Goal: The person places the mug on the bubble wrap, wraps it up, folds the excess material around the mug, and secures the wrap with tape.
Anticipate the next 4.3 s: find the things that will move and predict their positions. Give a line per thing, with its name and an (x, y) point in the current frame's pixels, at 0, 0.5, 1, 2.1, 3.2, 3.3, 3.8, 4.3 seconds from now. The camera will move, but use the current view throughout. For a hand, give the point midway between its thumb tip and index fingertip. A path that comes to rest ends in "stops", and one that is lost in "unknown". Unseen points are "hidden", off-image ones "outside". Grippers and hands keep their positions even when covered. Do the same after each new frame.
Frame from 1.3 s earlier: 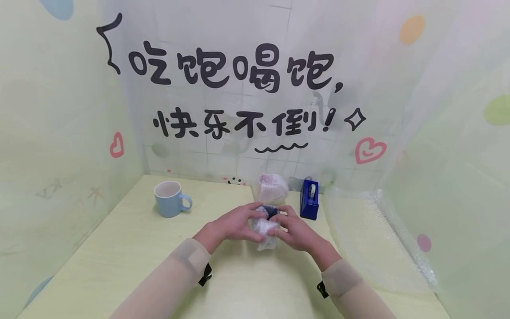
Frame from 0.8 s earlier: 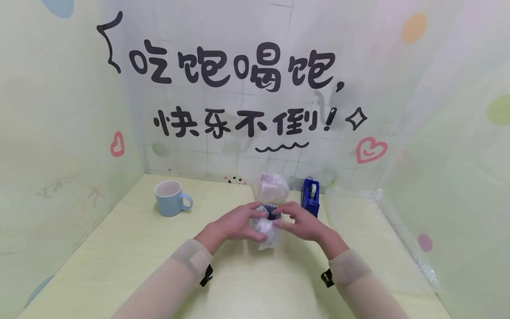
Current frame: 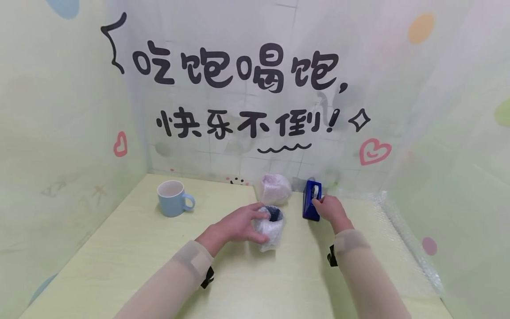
strip of clear tape: hidden hidden hidden (314, 202) (315, 207) (314, 212) (309, 224) (312, 217)
right hand: (310, 204) (309, 204) (308, 199) (305, 210) (307, 215) (304, 219) (298, 244) (304, 221)

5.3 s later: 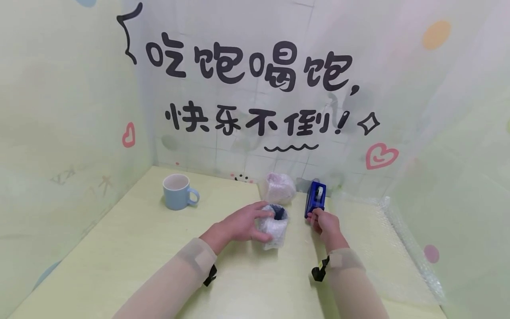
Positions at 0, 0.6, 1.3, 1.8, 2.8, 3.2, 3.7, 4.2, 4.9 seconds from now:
strip of clear tape: (311, 215) (306, 209) (279, 208) (274, 203) (272, 204) (271, 206) stops
left hand: (265, 226) (265, 219) (264, 216) (268, 216) (269, 219) (269, 215) (268, 213) (272, 219) (271, 220)
right hand: (306, 213) (300, 207) (275, 196) (270, 189) (266, 196) (265, 199) (266, 200) (266, 204) (267, 204)

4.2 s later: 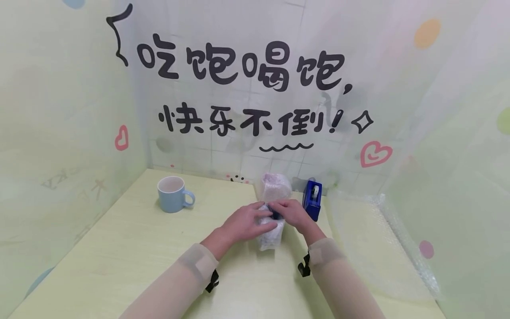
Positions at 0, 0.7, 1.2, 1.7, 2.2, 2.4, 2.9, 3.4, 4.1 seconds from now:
dark mug in bubble wrap: (270, 228) (271, 227) (270, 227) (269, 228) (269, 227) (269, 227) (265, 223) (259, 221) (240, 195)
strip of clear tape: (269, 208) (269, 208) (278, 204) (274, 218) (270, 221) (268, 223) hidden hidden hidden
left hand: (267, 219) (267, 221) (261, 207) (261, 207) (261, 209) (260, 209) (248, 213) (238, 214) (223, 202)
right hand: (262, 205) (263, 204) (280, 202) (269, 230) (265, 231) (265, 233) (268, 226) (270, 221) (249, 198)

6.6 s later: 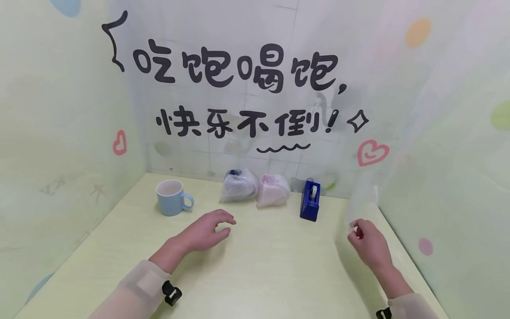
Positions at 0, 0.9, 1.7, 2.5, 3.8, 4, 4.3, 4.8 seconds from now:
light blue mug: (171, 198) (171, 198) (171, 198) (171, 198) (171, 198) (174, 196) (198, 183) (258, 214)
clear bubble wrap sheet: (368, 232) (292, 223) (259, 260) stops
left hand: (226, 227) (209, 198) (218, 254) (206, 208) (164, 193) (167, 190) (192, 180) (250, 210)
right hand: (344, 233) (302, 257) (286, 267) (287, 262) stops

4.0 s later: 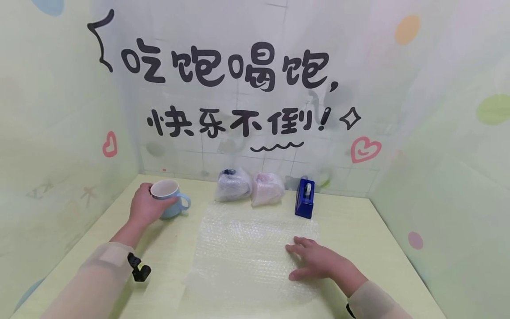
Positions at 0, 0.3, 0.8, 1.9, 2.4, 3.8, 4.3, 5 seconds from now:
light blue mug: (167, 198) (191, 184) (252, 214) (269, 234) stops
left hand: (160, 192) (185, 181) (244, 210) (263, 231) (262, 232) (262, 233) (257, 230) (208, 215)
right hand: (281, 261) (281, 261) (281, 262) (281, 261) (306, 231) (271, 229) (275, 229) (275, 229)

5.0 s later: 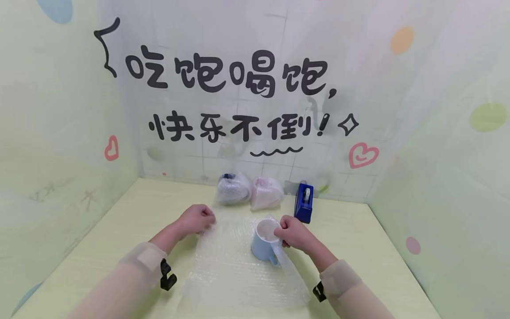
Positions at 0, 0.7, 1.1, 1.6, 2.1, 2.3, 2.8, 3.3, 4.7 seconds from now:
clear bubble wrap sheet: (247, 264) (259, 271) (260, 270) (263, 270) (266, 270) (267, 270) (267, 268) (273, 268) (265, 229)
left hand: (208, 218) (251, 220) (250, 230) (251, 237) (250, 236) (250, 236) (252, 234) (255, 231) (257, 225)
right hand: (274, 232) (273, 232) (276, 232) (274, 231) (270, 230) (268, 230) (267, 226) (269, 225) (255, 217)

